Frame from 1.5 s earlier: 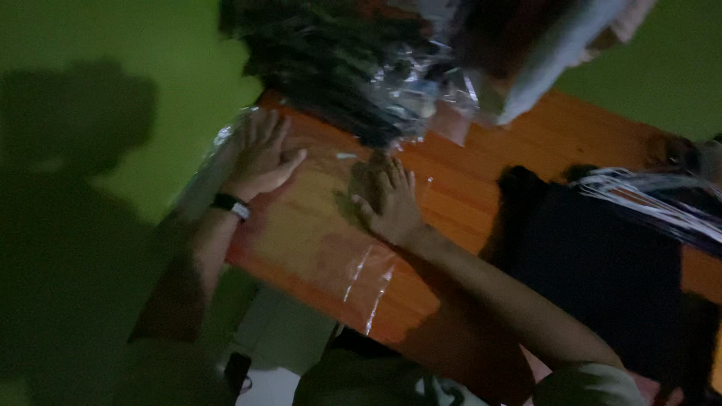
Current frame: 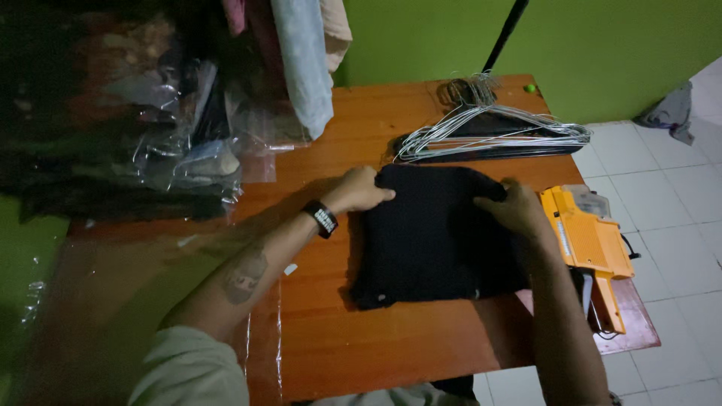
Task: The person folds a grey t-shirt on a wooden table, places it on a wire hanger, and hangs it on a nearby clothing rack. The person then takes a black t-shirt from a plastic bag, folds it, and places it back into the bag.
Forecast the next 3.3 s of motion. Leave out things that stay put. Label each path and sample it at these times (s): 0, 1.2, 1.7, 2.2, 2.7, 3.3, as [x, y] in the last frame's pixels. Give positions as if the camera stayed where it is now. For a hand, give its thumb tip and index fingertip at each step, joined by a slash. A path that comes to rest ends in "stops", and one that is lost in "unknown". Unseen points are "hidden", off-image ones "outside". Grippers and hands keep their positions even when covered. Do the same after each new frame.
folded black t-shirt: [434, 235] [403, 270] [405, 275] [405, 280] [410, 282] [417, 266]
left hand: [393, 195]/[375, 190] [314, 207]/[326, 183] [348, 227]/[331, 184] [352, 193]/[348, 183] [354, 201]/[347, 193] [337, 223]/[325, 214]
right hand: [479, 202]/[503, 184] [406, 301]/[391, 280] [435, 241]/[454, 201] [456, 209]/[463, 195] [462, 215]/[461, 191] [491, 184]/[493, 164]

